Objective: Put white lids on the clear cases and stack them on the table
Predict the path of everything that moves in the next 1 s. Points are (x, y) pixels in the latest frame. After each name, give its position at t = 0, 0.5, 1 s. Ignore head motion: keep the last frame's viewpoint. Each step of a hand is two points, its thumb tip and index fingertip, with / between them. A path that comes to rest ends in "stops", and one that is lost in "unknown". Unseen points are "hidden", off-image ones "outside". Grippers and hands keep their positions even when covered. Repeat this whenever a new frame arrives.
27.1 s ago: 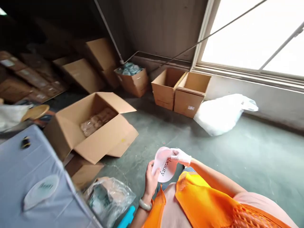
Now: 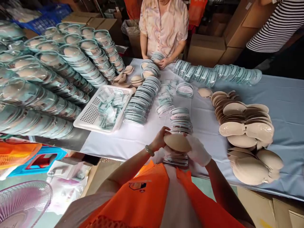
left hand: (174, 142)/(171, 132) (182, 114)/(176, 109) (181, 117)/(175, 109)

